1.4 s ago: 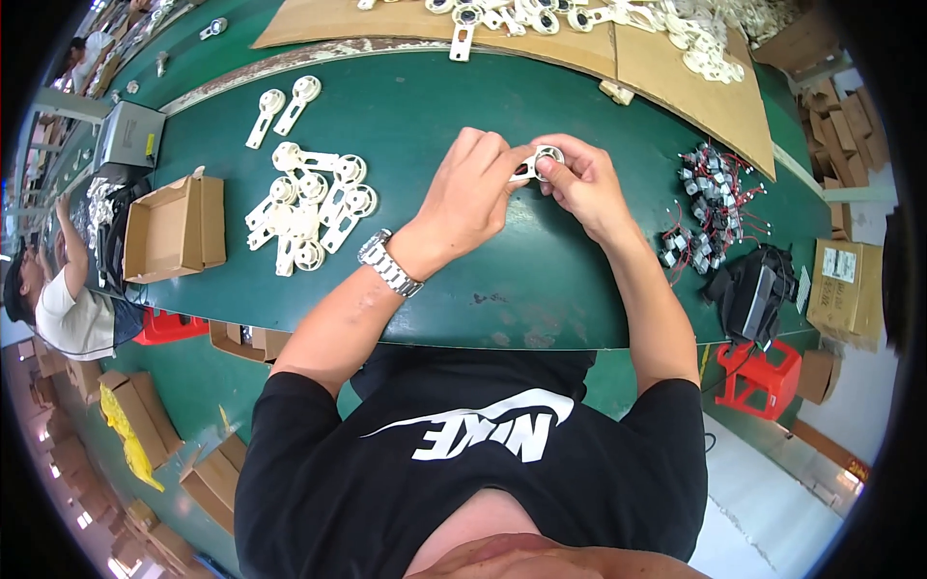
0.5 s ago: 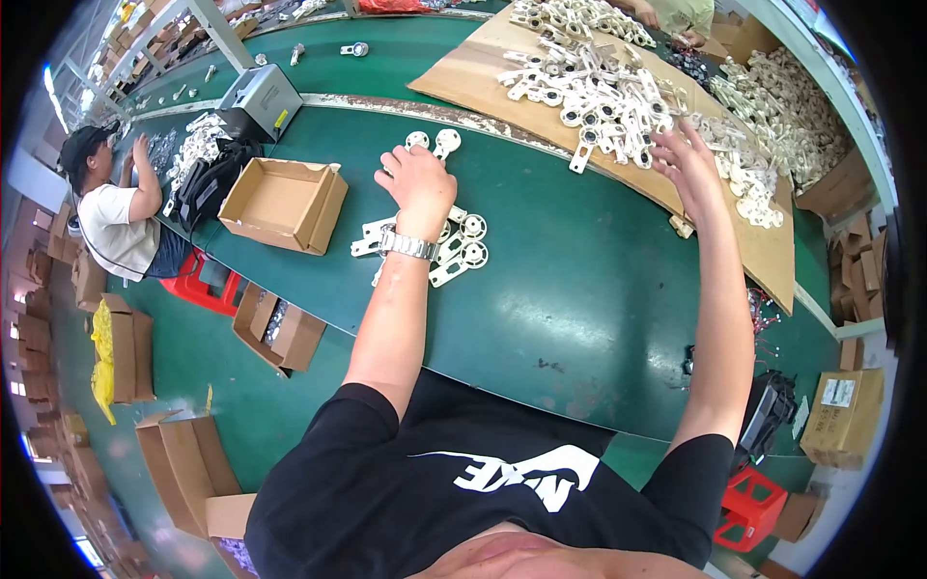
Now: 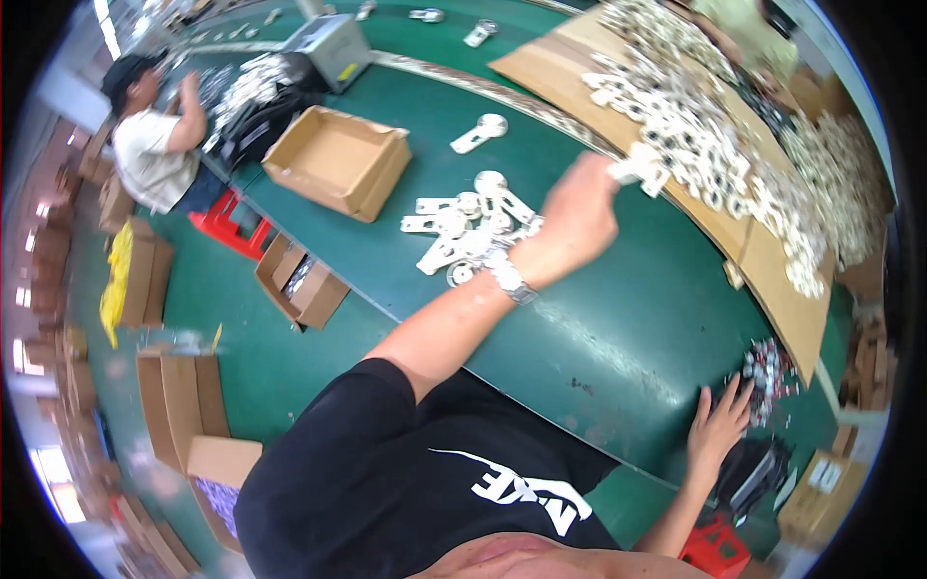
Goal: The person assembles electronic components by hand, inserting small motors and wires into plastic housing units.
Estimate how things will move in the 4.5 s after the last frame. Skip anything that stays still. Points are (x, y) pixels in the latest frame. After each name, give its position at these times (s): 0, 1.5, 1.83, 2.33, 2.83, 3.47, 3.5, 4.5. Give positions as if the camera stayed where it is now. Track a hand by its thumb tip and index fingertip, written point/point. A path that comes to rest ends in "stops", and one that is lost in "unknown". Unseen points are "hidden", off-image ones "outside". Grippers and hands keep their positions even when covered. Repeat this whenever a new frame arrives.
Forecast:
white plastic housing: (632, 166) (658, 230) (646, 240) (649, 254) (658, 273) (658, 266) (657, 265) (665, 281)
bunch of small wired motors: (724, 398) (678, 303) (680, 316) stops
small motor with red wires: hidden hidden hidden (696, 322) (737, 311) (712, 304) (710, 305) (697, 304)
left hand: (605, 188)/(611, 179) (639, 241)/(642, 229) (627, 245)/(638, 227) (624, 257)/(640, 240) (641, 267)/(642, 264) (642, 257)/(646, 258) (641, 255)/(645, 256) (646, 271)/(654, 267)
right hand: (713, 389)/(740, 374) (681, 299)/(692, 281) (709, 307)/(710, 299) (679, 332)/(701, 318) (729, 308)/(741, 299) (703, 309)/(716, 300) (702, 310)/(714, 302) (689, 305)/(700, 296)

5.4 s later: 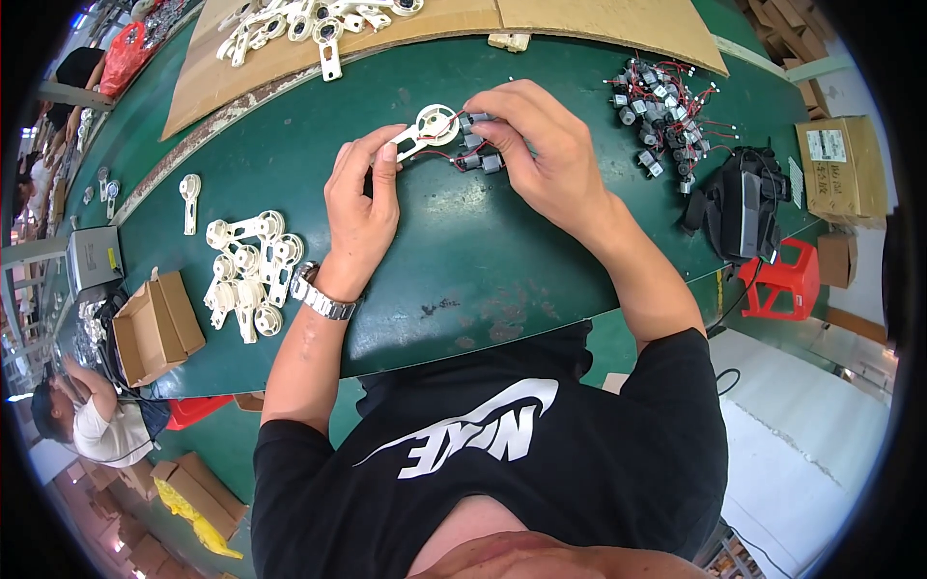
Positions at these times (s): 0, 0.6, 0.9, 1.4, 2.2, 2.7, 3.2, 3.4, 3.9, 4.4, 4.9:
white plastic housing: (424, 132) (425, 133) (427, 134) (428, 145) (432, 152) (422, 146) (444, 158) (445, 154) (439, 157) (427, 151) (425, 154)
small motor with red wires: (477, 119) (478, 115) (484, 107) (466, 130) (473, 150) (461, 145) (467, 154) (467, 149) (462, 153) (458, 142) (459, 144)
left hand: (392, 147)/(400, 133) (394, 148)/(401, 133) (396, 147)/(403, 134) (409, 156)/(414, 138) (416, 164)/(403, 127) (410, 163)/(394, 128) (436, 171)/(424, 136) (435, 168)/(424, 131) (426, 168)/(411, 132) (412, 162)/(399, 129) (412, 165)/(401, 134)
right hand: (481, 128)/(477, 110) (482, 126)/(474, 107) (478, 119)/(476, 99) (454, 148)/(457, 133) (463, 168)/(467, 144) (461, 166)/(462, 140) (474, 167)/(467, 144) (475, 161)/(466, 136) (471, 162)/(466, 138) (466, 153)/(464, 132) (458, 162)/(461, 128)

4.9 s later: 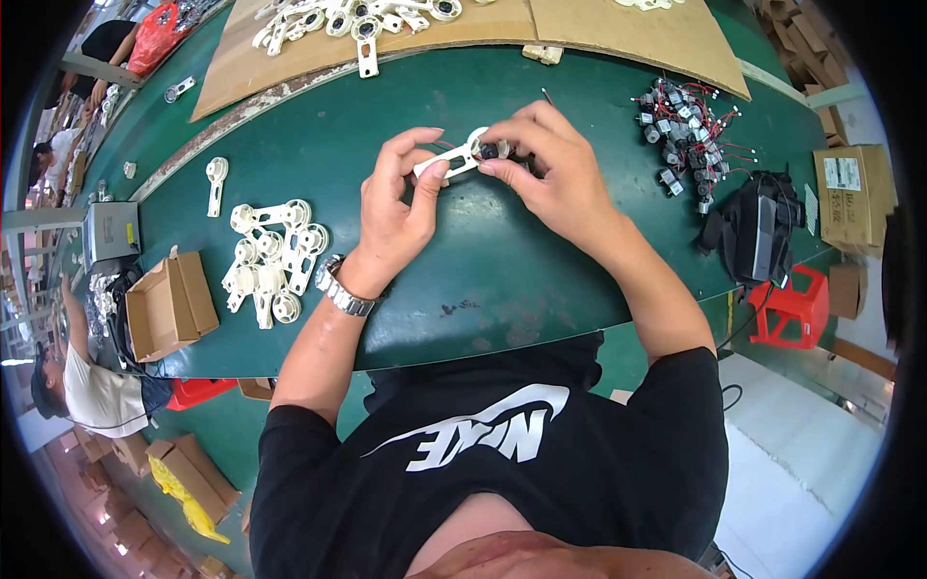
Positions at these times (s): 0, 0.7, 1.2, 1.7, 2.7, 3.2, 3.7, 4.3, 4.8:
white plastic housing: (456, 156) (476, 165) (465, 158) (484, 105) hidden hidden hidden hidden hidden
white plastic housing: (216, 185) (216, 185) (216, 185) (216, 185) (393, 85) (401, 102) (403, 113) (432, 117) (437, 118)
small motor with red wires: (491, 149) (500, 157) (490, 150) (503, 87) hidden hidden hidden hidden hidden
small motor with red wires: hidden hidden hidden hidden (511, 125) (564, 67) (508, 85) (505, 101) (496, 116)
left hand: (444, 165)/(435, 134) (460, 179)/(454, 151) (441, 163)/(430, 133) (307, 133)/(291, 122) (379, 114)/(381, 109) (404, 128)/(388, 103) (402, 134)/(391, 112) (426, 140)/(420, 109) (434, 140)/(428, 107)
right hand: (488, 166)/(494, 133) (488, 166)/(470, 150) (492, 141)/(468, 137) (495, 74)/(495, 86) (524, 132)/(511, 114) (547, 74)/(560, 54) (502, 102)/(503, 72) (510, 116)/(501, 90) (502, 128)/(488, 100)

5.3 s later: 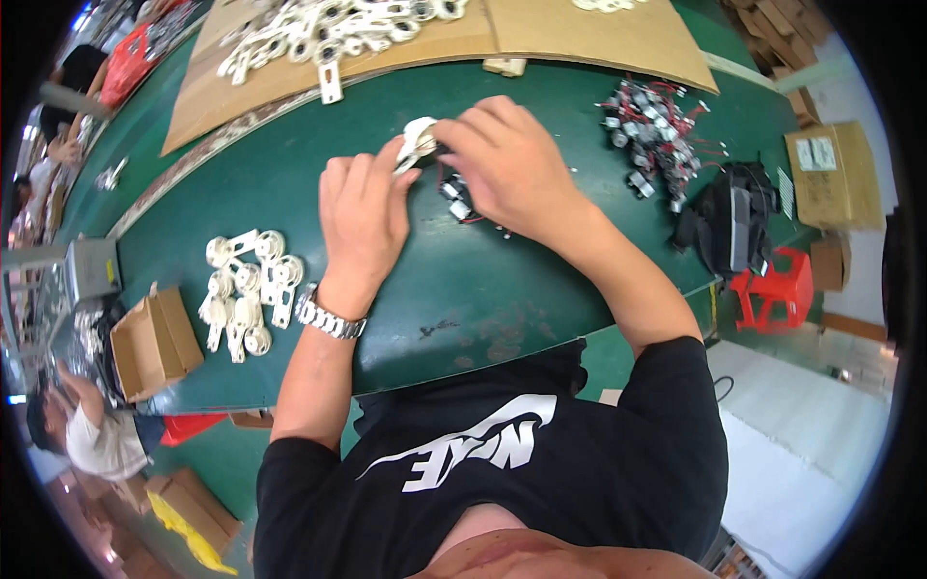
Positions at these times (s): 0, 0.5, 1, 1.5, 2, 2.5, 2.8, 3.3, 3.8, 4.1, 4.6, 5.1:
white plastic housing: (414, 143) (414, 162) (417, 161) (416, 165) (438, 171) (432, 159) (443, 168) (414, 166) (432, 176) (426, 172) stops
small motor with red wires: (442, 148) (442, 149) (442, 150) (442, 150) (454, 138) (465, 128) (483, 138) (448, 150) (476, 146) (472, 142) stops
left hand: (410, 173)/(405, 139) (398, 175)/(388, 141) (413, 179)/(405, 145) (421, 179)/(416, 148) (468, 184)/(455, 172) (462, 169)/(452, 151) (455, 181)/(449, 159) (429, 180)/(424, 151) (449, 191)/(440, 162) (453, 185)/(438, 160) stops
right hand: (454, 163)/(438, 137) (419, 177)/(422, 160) (446, 172)/(430, 148) (448, 167)/(441, 143) (479, 140)/(468, 119) (474, 133)/(461, 110) (489, 146)/(475, 118) (449, 141)/(432, 139) (479, 149)/(471, 136) (483, 141)/(475, 128) (478, 155)/(466, 132) (458, 151)/(447, 138)

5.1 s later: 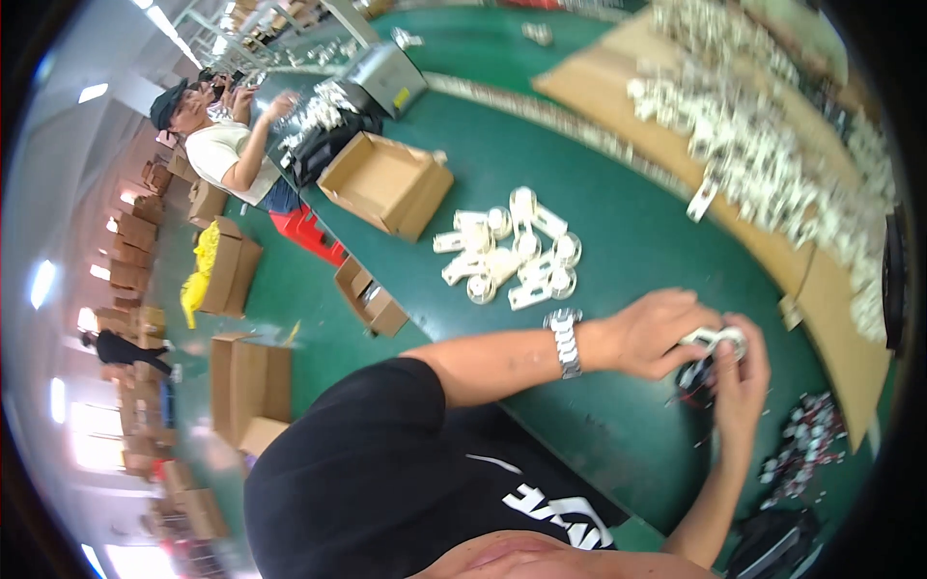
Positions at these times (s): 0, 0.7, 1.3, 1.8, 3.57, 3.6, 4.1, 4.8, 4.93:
white plastic housing: (714, 340) (744, 245) (772, 116) hidden hidden hidden hidden hidden hidden
white plastic housing: hidden hidden hidden (478, 245) (692, 279) (693, 281) (678, 274) (669, 251) (669, 246)
small motor with red wires: hidden hidden hidden hidden (725, 336) (725, 337) (739, 350) (769, 328) (768, 320)
left hand: (698, 355)/(712, 328) (680, 271)/(682, 214) (504, 270)/(521, 248) (497, 257)/(513, 234) (679, 303)/(689, 294) (677, 301)/(689, 291) (672, 289)/(681, 257) (677, 264)/(673, 255) (678, 259)/(670, 251)
right hand: (725, 339)/(725, 321) (760, 237)/(755, 244) (777, 109)/(774, 114) (700, 372)/(720, 329) (716, 340)/(732, 330) (716, 341)/(733, 330) (731, 349)/(749, 337) (760, 336)/(781, 312) (758, 319)/(775, 297)

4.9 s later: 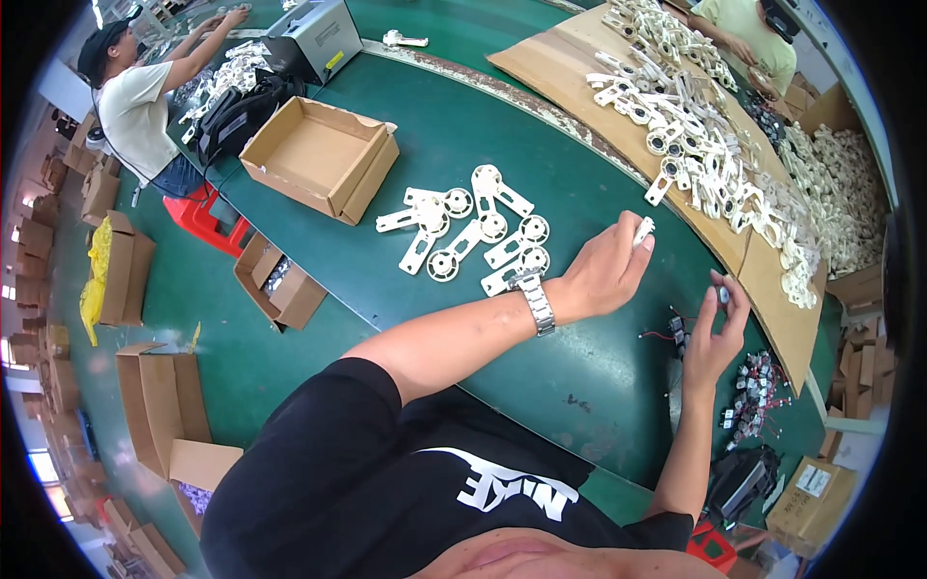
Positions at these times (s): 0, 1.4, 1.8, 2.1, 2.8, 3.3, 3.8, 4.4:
white plastic housing: (642, 232) (622, 206) (627, 215) (633, 224) (632, 223) (633, 226) (630, 221) (634, 231)
small motor with red wires: (723, 295) (672, 251) (670, 264) (667, 263) (670, 261) (668, 261) (645, 274) (649, 256)
left hand: (647, 243)/(636, 235) (618, 194)/(625, 201) (618, 200)/(624, 201) (625, 206)/(633, 210) (623, 203)/(632, 208) (623, 204)/(635, 211) (619, 203)/(628, 201) (632, 223)/(631, 202)
right hand: (714, 295)/(727, 276) (664, 255)/(679, 235) (658, 269)/(678, 253) (657, 269)/(674, 253) (659, 268)/(680, 256) (658, 266)/(679, 257) (636, 281)/(653, 266) (645, 265)/(651, 249)

